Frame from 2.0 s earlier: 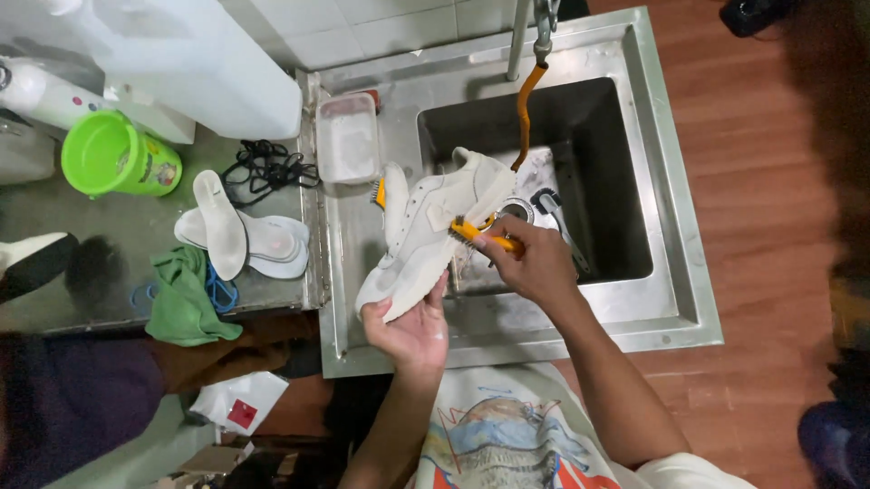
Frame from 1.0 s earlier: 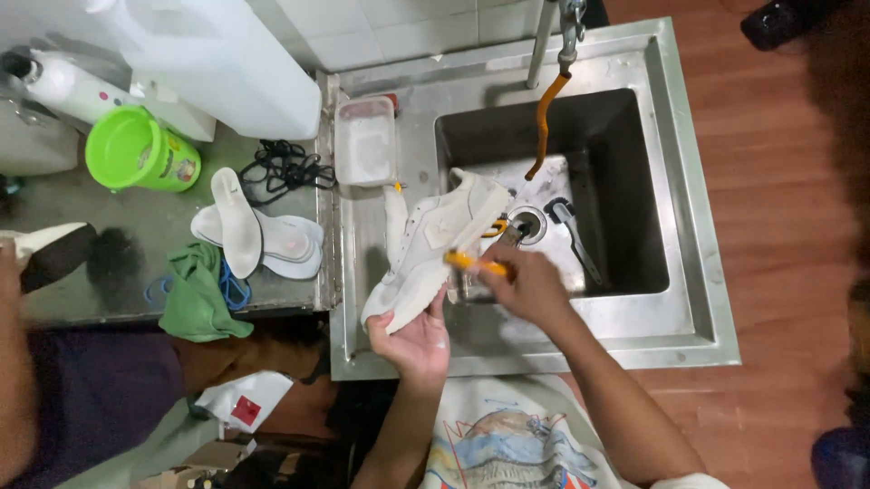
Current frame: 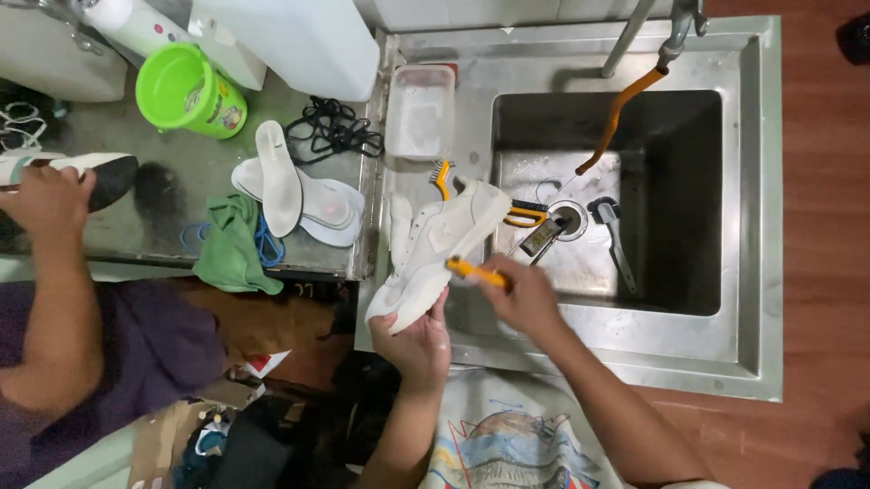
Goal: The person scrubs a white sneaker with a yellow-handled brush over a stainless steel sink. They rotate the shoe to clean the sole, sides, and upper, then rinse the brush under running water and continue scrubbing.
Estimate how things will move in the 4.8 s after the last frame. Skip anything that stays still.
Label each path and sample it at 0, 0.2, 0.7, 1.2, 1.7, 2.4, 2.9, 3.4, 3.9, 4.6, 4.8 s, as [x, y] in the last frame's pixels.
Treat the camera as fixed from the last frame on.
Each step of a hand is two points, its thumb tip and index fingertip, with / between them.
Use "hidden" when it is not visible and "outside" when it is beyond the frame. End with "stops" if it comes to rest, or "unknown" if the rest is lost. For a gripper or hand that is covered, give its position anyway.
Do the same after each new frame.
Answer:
white sneaker: [435, 250] [421, 264] [378, 269] [357, 278] [371, 271] [392, 279] [387, 283] [380, 280] stops
yellow-handled brush: [484, 274] [529, 216] [518, 194] [440, 126] [461, 241] [443, 312] [427, 316] [418, 294] [416, 286] [399, 304] [409, 303]
left hand: [386, 312]/[393, 280] [376, 321]/[379, 293] [322, 337]/[329, 309] [334, 312]/[321, 293] [355, 294]/[328, 290] [404, 334]/[388, 312] [382, 327]/[372, 322] [375, 322]/[353, 317] [368, 322]/[342, 310] [375, 325]/[349, 313] [374, 317]/[349, 310]
right hand: [483, 281]/[484, 271] [522, 221]/[530, 216] [525, 222]/[528, 189] [453, 133]/[450, 125] [467, 245]/[461, 238] [428, 313]/[432, 312] [410, 327]/[416, 323] [400, 298]/[408, 298] [395, 292]/[404, 290] [374, 310]/[381, 308] [386, 307]/[393, 306]

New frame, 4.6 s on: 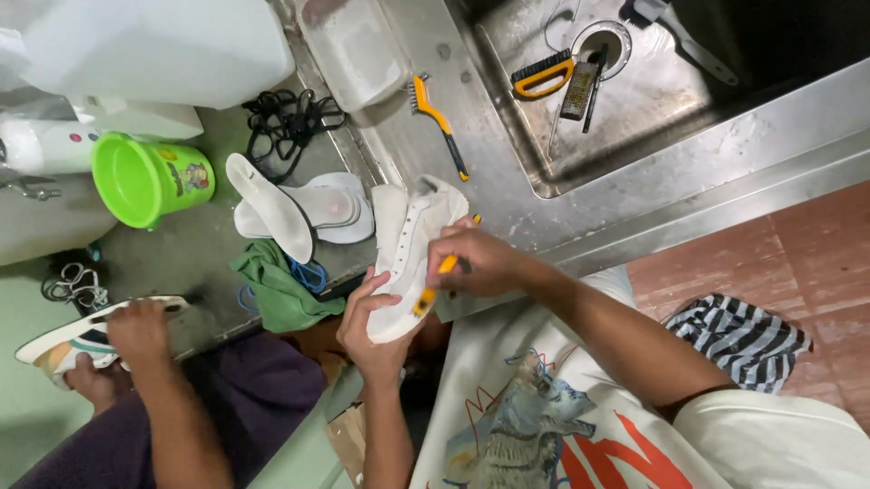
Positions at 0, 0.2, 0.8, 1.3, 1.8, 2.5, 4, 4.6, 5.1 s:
white sneaker: [412, 255] [409, 254] [414, 251] [470, 251] outside outside outside outside outside
yellow-handled brush: [447, 265] [457, 259] [463, 263] [536, 253] outside outside outside outside outside
left hand: [432, 302]/[399, 305] [427, 295]/[397, 303] [436, 288]/[407, 296] [494, 301]/[460, 296] outside outside outside outside outside
right hand: [424, 287]/[433, 278] [433, 277]/[442, 271] [436, 287]/[447, 272] [511, 269]/[511, 270] outside outside outside outside outside

